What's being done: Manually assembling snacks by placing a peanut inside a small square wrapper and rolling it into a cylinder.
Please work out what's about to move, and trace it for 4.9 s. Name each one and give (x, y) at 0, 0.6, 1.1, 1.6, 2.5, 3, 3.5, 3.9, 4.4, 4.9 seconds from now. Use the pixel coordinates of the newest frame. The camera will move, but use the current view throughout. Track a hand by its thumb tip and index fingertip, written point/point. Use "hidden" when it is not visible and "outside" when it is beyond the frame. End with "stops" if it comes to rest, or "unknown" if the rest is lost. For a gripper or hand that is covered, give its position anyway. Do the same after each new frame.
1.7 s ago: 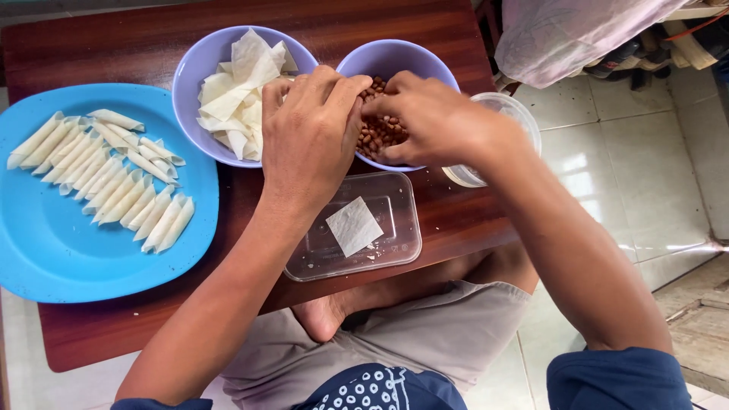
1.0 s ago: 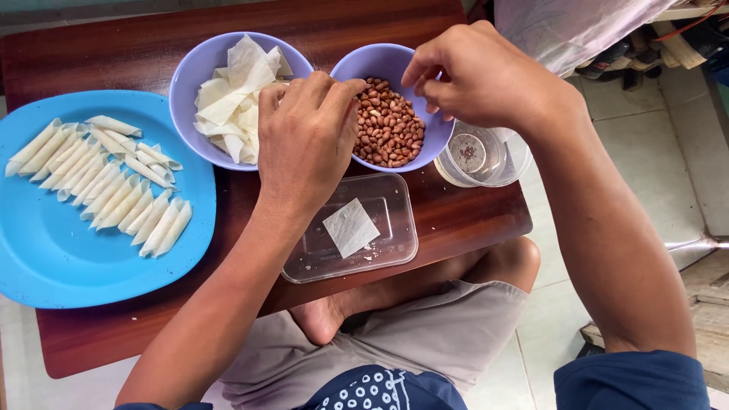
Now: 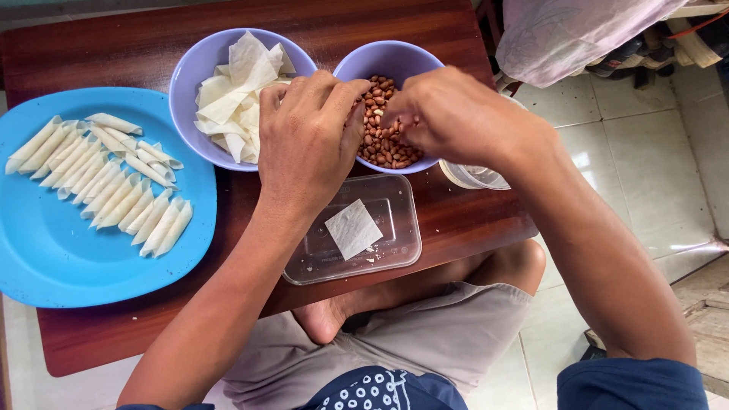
reddish-brown peanut: hidden hidden hidden (397, 113) (364, 247) (356, 242) (357, 243) (359, 244) (369, 235) (379, 225)
left hand: (354, 103)/(362, 84) (354, 103)/(361, 87) (353, 109)/(361, 86) (354, 107)/(360, 86) (345, 255)/(350, 240) (352, 247)/(344, 247) (351, 253)/(345, 249) (351, 249)/(343, 249) (352, 252)/(349, 247) (357, 256)/(355, 247)
right hand: (421, 129)/(393, 123) (413, 120)/(412, 121) (400, 125)/(391, 122) (412, 121)/(396, 103) (371, 251)/(366, 243) (365, 254)/(358, 240) (366, 248)/(360, 239) (365, 255)/(357, 240) (364, 242)/(353, 234) (386, 231)/(383, 225)

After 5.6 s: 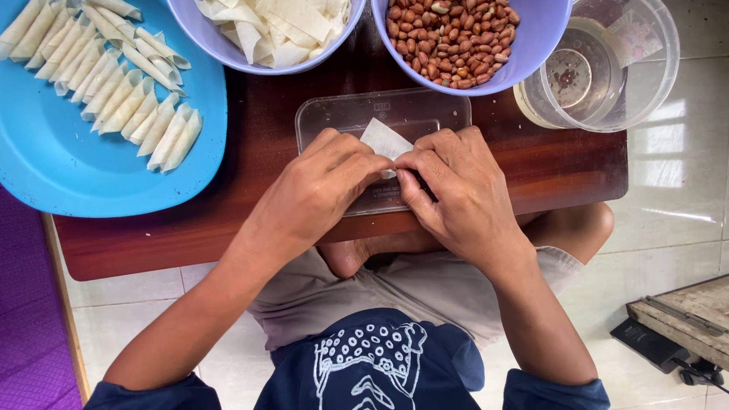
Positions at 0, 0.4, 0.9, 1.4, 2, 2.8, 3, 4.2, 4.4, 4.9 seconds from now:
small square white wrapper: (385, 143) (381, 146) (374, 142) stops
left hand: (375, 178)/(388, 164) (374, 184)/(379, 177) (369, 186)/(374, 176) (374, 183)/(371, 178) (372, 180)/(368, 174) (359, 182)/(363, 174) (361, 186)/(362, 179) (364, 184)/(363, 175) (366, 178)/(364, 170) (368, 178)/(365, 173)
right hand: (403, 174)/(397, 162) (401, 175)/(397, 164) (386, 179)/(382, 169) (387, 183)/(382, 172) (390, 197)/(386, 185) (381, 185)/(374, 173) (377, 183)/(372, 172) (381, 178)/(375, 169) stops

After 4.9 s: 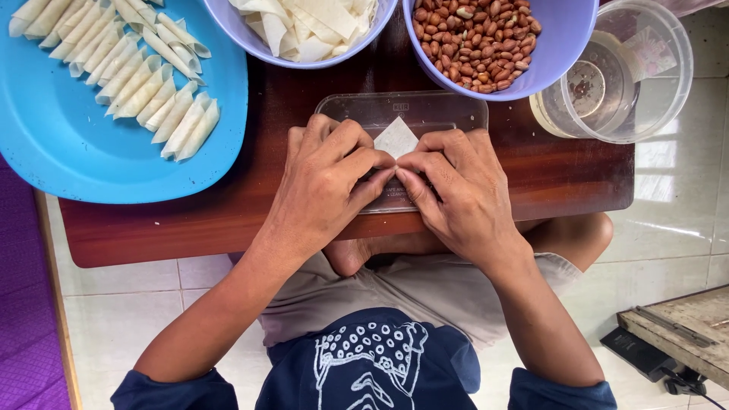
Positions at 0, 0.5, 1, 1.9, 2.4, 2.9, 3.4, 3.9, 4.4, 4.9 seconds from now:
small square white wrapper: (395, 140) (393, 147) (393, 146) (394, 152) (393, 151) (392, 149) (392, 148) (388, 149) stops
left hand: (389, 171)/(387, 165) (389, 178)/(391, 169) (389, 176)/(389, 166) (393, 177)/(389, 170) (392, 175)/(382, 171) (387, 170)/(381, 164) (383, 169)/(384, 158) (383, 164)/(380, 155) (381, 164)/(375, 155) (366, 148)/(363, 132)
right hand: (403, 171)/(402, 161) (404, 177)/(402, 162) (403, 175)/(402, 165) (404, 178)/(403, 167) (404, 176)/(402, 165) (403, 168)/(400, 161) (406, 166)/(397, 155) (406, 158)/(398, 149) (405, 162)/(393, 151) (406, 156)/(389, 142)

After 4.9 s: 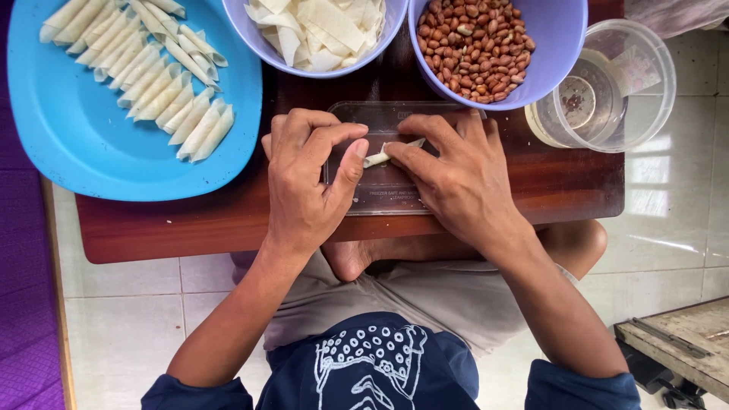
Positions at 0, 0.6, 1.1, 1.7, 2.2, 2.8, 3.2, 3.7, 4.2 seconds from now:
small square white wrapper: (387, 154) (428, 162) (421, 149) (423, 157) (427, 164) (422, 174) (420, 179) (366, 194) (349, 161)
left hand: (368, 147)/(365, 132) (422, 175)/(437, 143) (427, 167)/(427, 155) (436, 178)/(427, 164) (438, 184)/(426, 171) (439, 195)/(416, 164) (438, 209)/(426, 171) (369, 208)/(363, 173) (339, 191)/(342, 169)
right hand: (405, 157)/(389, 144) (432, 167)/(413, 169) (453, 148)/(438, 143) (443, 159)/(429, 155) (434, 164)/(430, 163) (440, 184)/(425, 176) (425, 189)/(421, 184) (386, 208)/(387, 203) (358, 165)/(371, 124)

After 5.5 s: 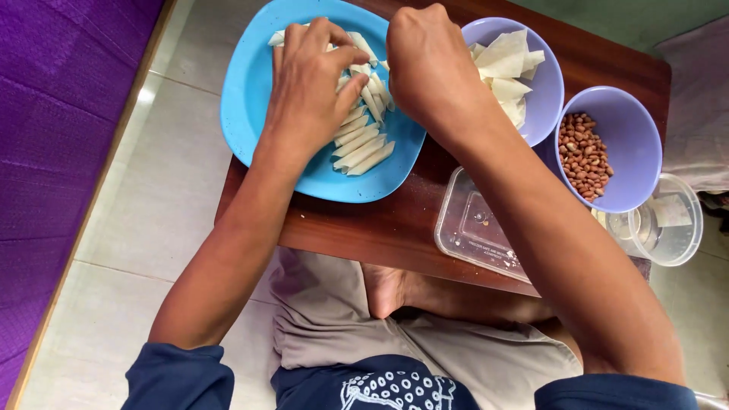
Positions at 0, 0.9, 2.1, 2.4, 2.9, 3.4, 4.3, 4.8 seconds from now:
small square white wrapper: (385, 66) hidden hidden hidden hidden hidden hidden (365, 94)
fan-shaped white wrapper: hidden hidden hidden hidden (563, 59) (559, 77) (531, 93) (582, 166)
left hand: (363, 74)/(364, 60) (364, 70)/(365, 60) (497, 47)/(504, 37) (500, 53)/(506, 41) (489, 52)/(503, 35) (512, 61)/(537, 18) (526, 120)/(553, 38) (544, 158)/(555, 148)
right hand: (410, 62)/(408, 60) (395, 61)/(389, 51) (516, 102)/(505, 73) (537, 96)/(526, 62) (591, 55)/(577, 31) (574, 66)/(564, 47) (549, 94)/(541, 70) (601, 176)/(602, 153)

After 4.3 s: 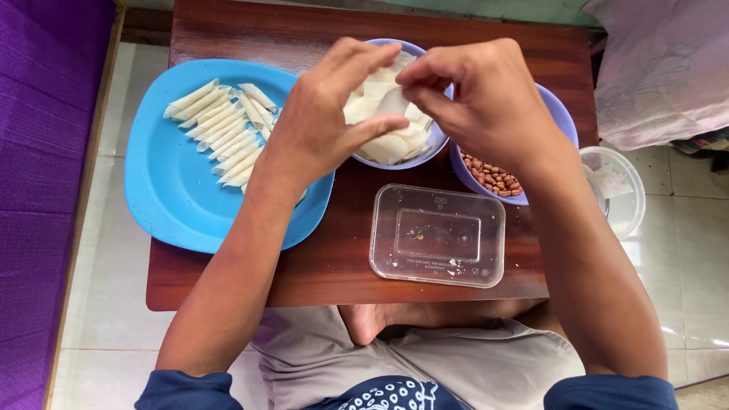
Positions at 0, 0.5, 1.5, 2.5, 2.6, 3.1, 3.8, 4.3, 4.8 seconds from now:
fan-shaped white wrapper: (393, 102) (457, 160) (468, 220) (452, 225) (452, 229) (479, 241) (482, 240) (478, 244) (473, 243)
left hand: (408, 125)/(398, 48) (429, 158)/(435, 146) (469, 183)/(476, 164) (456, 254)/(456, 233) (454, 246)/(451, 243) (462, 232)/(464, 225) (474, 232)/(466, 204) (471, 246)/(468, 228) (447, 248)/(452, 234)
right hand: (418, 97)/(403, 77) (487, 162)/(483, 141) (493, 265)/(482, 241) (498, 235)/(492, 231) (496, 237)/(490, 234) (479, 261)/(478, 242) (473, 256)/(486, 221) (493, 243)/(487, 236) (494, 259)/(489, 238)

